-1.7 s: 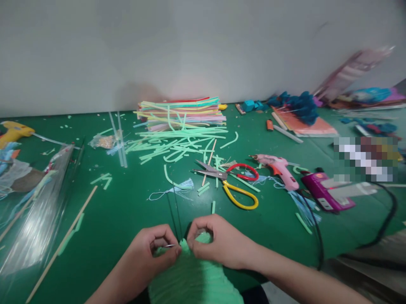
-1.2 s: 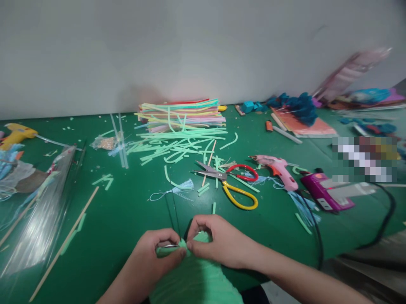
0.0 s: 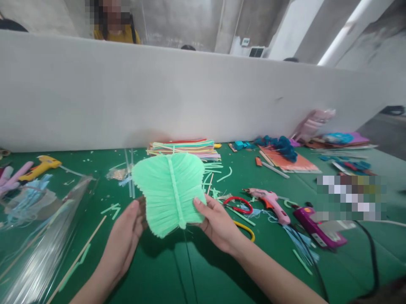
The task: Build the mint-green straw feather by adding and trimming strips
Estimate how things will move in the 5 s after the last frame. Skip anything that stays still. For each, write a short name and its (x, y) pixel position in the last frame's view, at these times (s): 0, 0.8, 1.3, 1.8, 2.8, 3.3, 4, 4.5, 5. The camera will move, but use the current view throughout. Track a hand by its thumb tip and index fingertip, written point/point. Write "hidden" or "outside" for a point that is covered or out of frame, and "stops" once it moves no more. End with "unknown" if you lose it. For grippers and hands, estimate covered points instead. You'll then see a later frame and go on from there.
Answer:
mint-green pipe-cleaner feather: (173, 190) (185, 186) (184, 187) (142, 262) (124, 262) (122, 261) (126, 258) stops
left hand: (142, 203)/(151, 193) (172, 226)/(170, 229) (167, 228)/(168, 218) (129, 213)/(124, 203) (157, 277)/(174, 261) (157, 275)/(174, 261) (170, 274)/(179, 250) unknown
right hand: (196, 200)/(188, 195) (202, 197)/(198, 189) (200, 197)/(195, 194) (164, 268)/(159, 277) (177, 251)/(180, 254) (179, 256)/(180, 256) (248, 210)/(245, 205) (274, 208)/(279, 208) (269, 202)/(281, 207)

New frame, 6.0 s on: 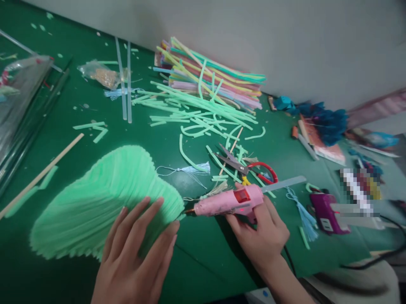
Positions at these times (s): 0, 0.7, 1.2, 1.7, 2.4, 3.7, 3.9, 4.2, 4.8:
mint-green pipe-cleaner feather: (107, 207) (107, 207) (107, 207) (107, 207) (107, 207) (107, 207) (118, 230) (107, 228) (191, 242)
pink hot glue gun: (233, 202) (233, 202) (233, 201) (233, 203) (289, 167) (292, 171) stops
right hand: (231, 202)/(237, 210) (230, 200)/(235, 202) (230, 199)/(234, 199) (232, 200)/(235, 196) (293, 171)/(299, 172) (200, 234)/(194, 228) (198, 257)/(190, 238) (196, 250)/(194, 232) (223, 177)/(223, 178)

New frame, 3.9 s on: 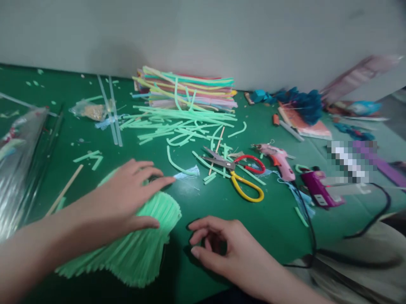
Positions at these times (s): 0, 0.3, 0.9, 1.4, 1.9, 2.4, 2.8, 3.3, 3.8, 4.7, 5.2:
mint-green pipe-cleaner feather: (124, 241) (111, 239) (165, 233) (163, 238) (174, 236) (188, 242) (198, 246) (203, 254) (205, 261) (206, 263) (206, 264)
left hand: (156, 218)/(170, 184) (159, 214)/(155, 198) (185, 183)/(172, 185) (187, 187)/(170, 196) (190, 182)/(184, 173) (188, 185)/(176, 179) (184, 186)/(176, 193) (182, 211)/(174, 216) (174, 222)/(172, 230) (172, 224)/(166, 235) (170, 226)/(165, 236)
right hand: (197, 252)/(188, 237) (193, 246)/(189, 230) (198, 179)/(199, 179) (195, 185)/(195, 184) (197, 179)/(192, 180) (196, 198)/(194, 192) (194, 200)/(192, 195) (195, 211)/(190, 211) (192, 221)/(190, 223) (189, 223)/(190, 225) (189, 224)/(190, 225)

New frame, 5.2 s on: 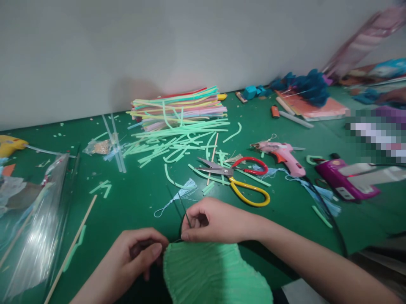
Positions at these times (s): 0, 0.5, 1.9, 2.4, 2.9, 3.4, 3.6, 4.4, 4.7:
mint-green pipe-cleaner feather: (213, 280) (210, 282) (155, 242) (168, 243) (171, 247) (175, 275) (176, 271) (180, 259) (175, 251)
left hand: (169, 244)/(169, 254) (169, 243)/(162, 258) (139, 226)/(155, 218) (154, 232)/(162, 227) (157, 231)/(164, 230) (179, 233)/(175, 233) (181, 229)/(176, 231) (176, 220)/(175, 217) (179, 221)/(171, 228)
right hand: (184, 241)/(187, 242) (191, 249)/(192, 238) (180, 184)/(179, 187) (192, 190)/(191, 192) (199, 205)/(197, 200) (204, 264)/(202, 227) (206, 256)/(204, 227) (280, 158)/(288, 157) (276, 157)/(289, 158)

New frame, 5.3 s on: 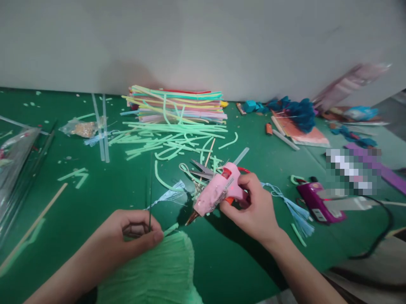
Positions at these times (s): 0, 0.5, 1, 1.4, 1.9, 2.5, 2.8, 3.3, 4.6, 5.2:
pink hot glue gun: (219, 190) (212, 195) (211, 195) (211, 195) (212, 195) (209, 195) (210, 195) (253, 168) (261, 172) (261, 172)
right hand: (222, 198)/(233, 189) (218, 202)/(228, 194) (217, 203)/(229, 195) (219, 203)/(229, 194) (218, 203)/(229, 195) (216, 203)/(227, 195) (216, 202)/(228, 194) (252, 179)/(263, 173) (186, 234)/(181, 241) (183, 229)/(180, 237)

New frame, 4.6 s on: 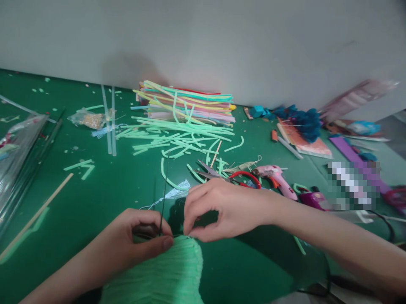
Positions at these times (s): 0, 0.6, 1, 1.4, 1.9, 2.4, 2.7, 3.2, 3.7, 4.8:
mint-green pipe-cleaner feather: (157, 280) (156, 281) (154, 280) (154, 284) (156, 288) (154, 292) (155, 290) (155, 287) (155, 284) (158, 282)
right hand: (195, 234)/(190, 241) (192, 229)/(189, 236) (189, 230)/(187, 233) (189, 232)/(189, 238) (194, 228)/(187, 227) (189, 249)/(189, 243) (188, 247)/(190, 239) (190, 233)/(189, 235) (191, 226)/(187, 231) (193, 229)/(191, 232)

